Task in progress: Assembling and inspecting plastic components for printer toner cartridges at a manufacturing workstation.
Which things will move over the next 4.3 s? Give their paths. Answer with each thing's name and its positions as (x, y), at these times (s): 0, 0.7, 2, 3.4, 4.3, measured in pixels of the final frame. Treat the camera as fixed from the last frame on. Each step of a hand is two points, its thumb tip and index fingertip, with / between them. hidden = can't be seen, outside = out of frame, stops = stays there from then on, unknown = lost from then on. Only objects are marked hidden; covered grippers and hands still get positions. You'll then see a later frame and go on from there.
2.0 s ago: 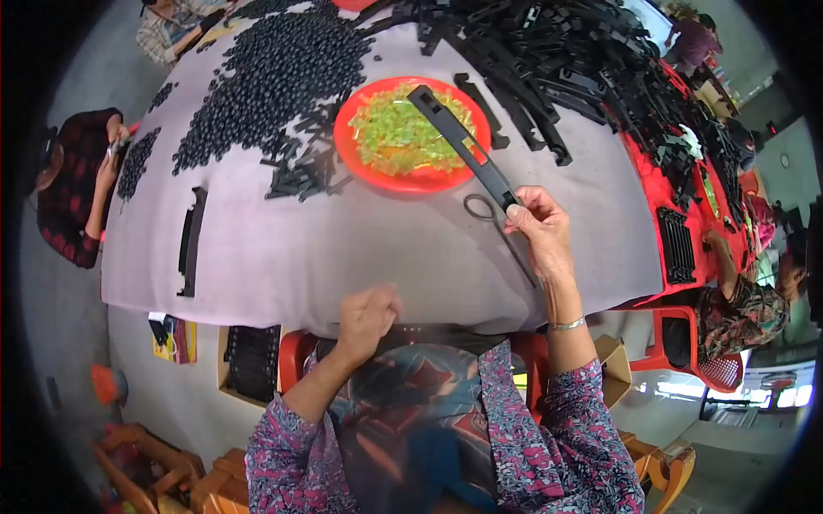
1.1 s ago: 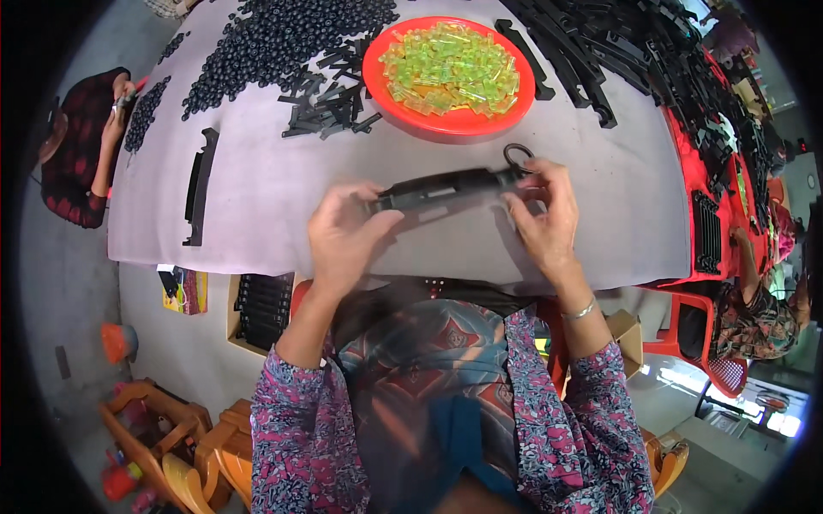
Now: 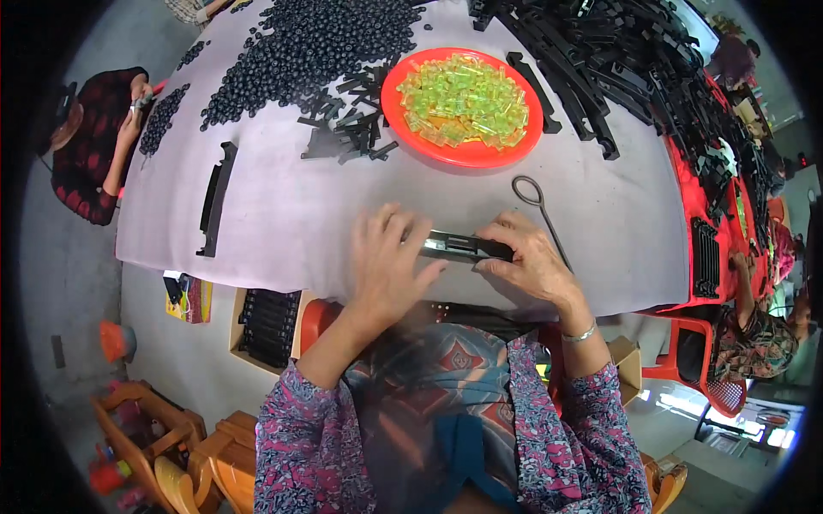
left hand: (436, 263)/(426, 223) (432, 257)/(427, 225) (432, 276)/(427, 248) (449, 253)/(453, 241) (433, 274)/(437, 236)
right hand: (483, 268)/(483, 236) (434, 120)/(425, 107) (483, 256)/(486, 247) (472, 270)/(477, 244) (457, 277)/(452, 260)

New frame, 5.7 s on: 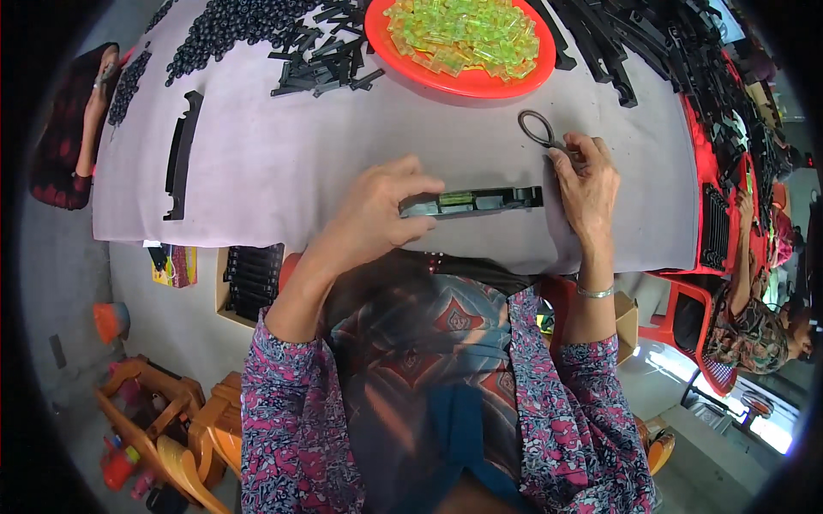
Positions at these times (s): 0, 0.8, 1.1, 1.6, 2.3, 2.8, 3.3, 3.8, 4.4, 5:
long black plastic housing: (463, 203) (448, 205) (451, 206) (450, 206) (442, 205) (444, 206) (456, 214) (462, 214) (465, 208) (465, 206)
small translucent green insert: (457, 199) (449, 203) (448, 204) (448, 206) (439, 205) (432, 203) hidden hidden hidden (454, 201)
small flat black plastic strip: hidden hidden hidden hidden hidden (399, 153) (456, 199) (466, 198) (473, 195) (488, 200)
left hand: (429, 224)/(436, 186) (380, 154)/(388, 141) (357, 105)/(352, 86) (366, 96)/(365, 81) (349, 101)/(350, 95) (375, 156)/(374, 155) (437, 206)/(435, 200) (446, 212)/(443, 208) (446, 214)/(449, 184) (421, 223)/(424, 188)
right hand: (558, 151)/(568, 140) (464, 194)/(469, 179) (458, 196)/(464, 183) (457, 198)/(463, 186) (433, 223)/(448, 194) (456, 197)/(467, 172) (470, 202)/(478, 193) (476, 211)/(486, 204) (492, 205)/(495, 209) (505, 196)/(515, 218)

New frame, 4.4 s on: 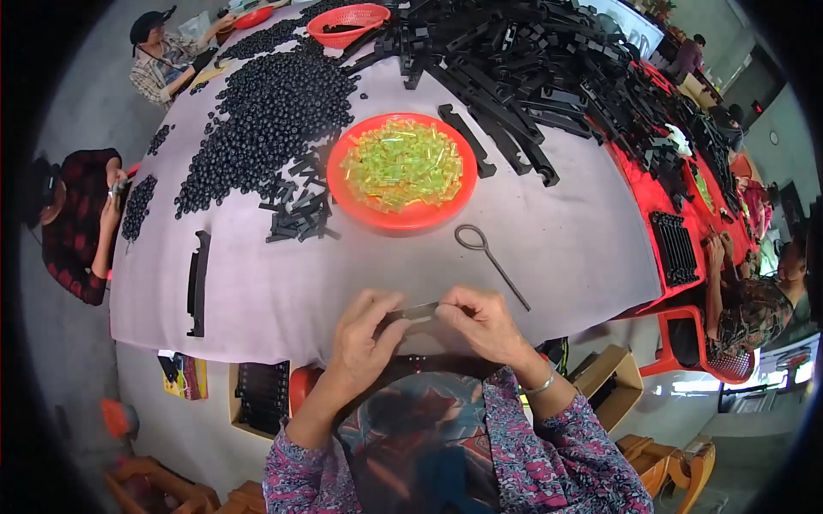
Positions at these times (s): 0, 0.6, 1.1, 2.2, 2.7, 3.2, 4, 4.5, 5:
small flat black plastic strip: (423, 306) (440, 306) (423, 317) (420, 318) (420, 317) (417, 319) (419, 318) (418, 319) hidden
left hand: (405, 324)/(403, 302) (394, 333)/(391, 306) (396, 338)/(393, 314) (401, 339)/(393, 315) (401, 338)/(394, 315) (401, 339)/(393, 315) (399, 340)/(407, 325) stops
right hand: (439, 310)/(445, 312) (452, 300)/(466, 315) (437, 310)/(453, 321) (431, 308)/(449, 320) (433, 309)/(448, 321) (430, 308)/(445, 318) (429, 310)/(442, 313) (429, 312)/(443, 314) (430, 324)/(433, 315)

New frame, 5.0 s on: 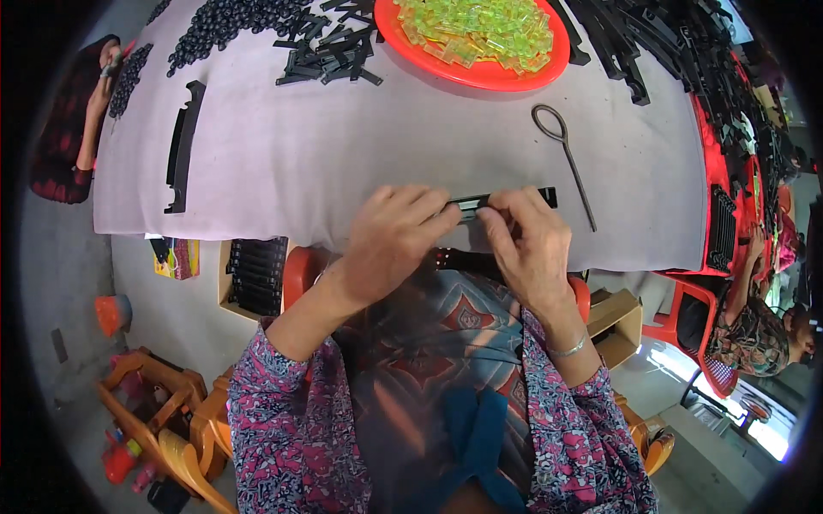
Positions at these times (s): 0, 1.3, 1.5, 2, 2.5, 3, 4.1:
metal rod tool with loop handle: (570, 161) (570, 161) (570, 161) (570, 163) (568, 161) (607, 154) (550, 182)
left hand: (436, 231)/(451, 211) (432, 229)/(442, 214) (436, 228)/(440, 215) (453, 226)/(464, 208) (460, 221)/(473, 205) stops
right hand: (482, 215)/(490, 204) (472, 231)/(465, 221) (475, 226)/(465, 215) (573, 165)/(574, 157) (565, 150)/(571, 150) (631, 137)/(611, 138) (562, 136)/(537, 190)

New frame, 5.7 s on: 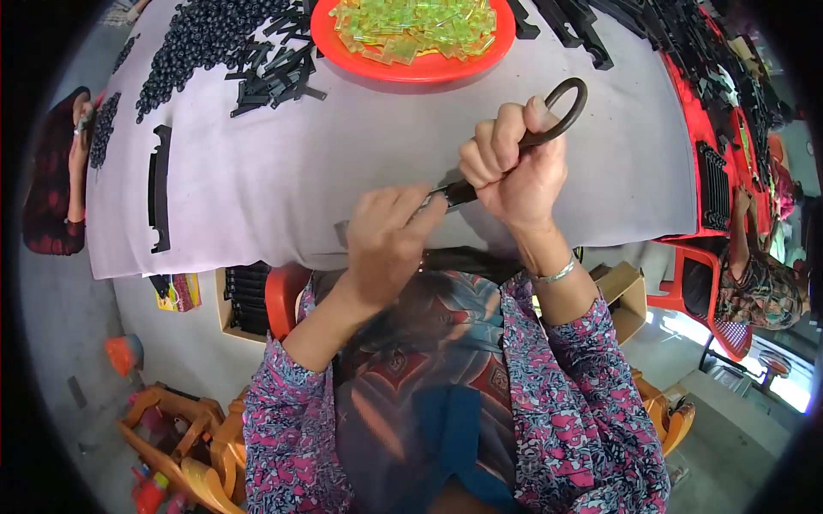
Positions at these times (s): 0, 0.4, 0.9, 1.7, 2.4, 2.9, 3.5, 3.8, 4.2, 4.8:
metal rod tool with loop handle: (519, 144) (512, 151) (516, 148) (536, 140) (520, 149) (508, 155) (527, 151) (523, 149) (518, 145) (550, 127)
right hand: (540, 93)/(515, 160) (533, 101)/(502, 162) (529, 101)/(511, 147) (571, 95)/(531, 156) (552, 98)/(514, 168) (540, 106)/(503, 171) (557, 104)/(516, 171) (553, 102)/(513, 169) (546, 96)/(512, 163) (591, 91)/(544, 137)

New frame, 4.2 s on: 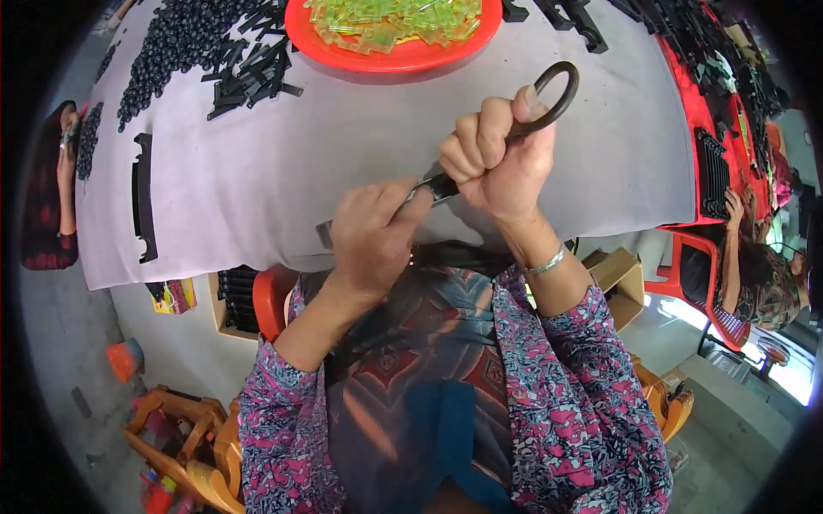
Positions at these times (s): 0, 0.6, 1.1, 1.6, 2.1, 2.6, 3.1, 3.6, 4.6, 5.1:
long black plastic housing: (418, 197) (423, 186) (423, 188) (395, 173) (403, 182) (427, 204) stops
metal rod tool with loop handle: (505, 135) (541, 115) (588, 121) (583, 124) (571, 136) (559, 141) (529, 141) stops
left hand: (414, 209)/(427, 192) (413, 209)/(421, 189) (415, 208)/(423, 173) (385, 193)/(420, 171) (411, 232)/(373, 147) (408, 238)/(416, 202) (419, 228)/(430, 204) stops
right hand: (535, 82)/(500, 154) (586, 76)/(535, 126) (633, 80)/(593, 122) (618, 82)/(586, 122) (625, 96)/(581, 132) (607, 102)/(560, 160) (558, 92)/(533, 160) (555, 91)/(532, 161) (557, 97)/(535, 167) (555, 97)/(533, 168)

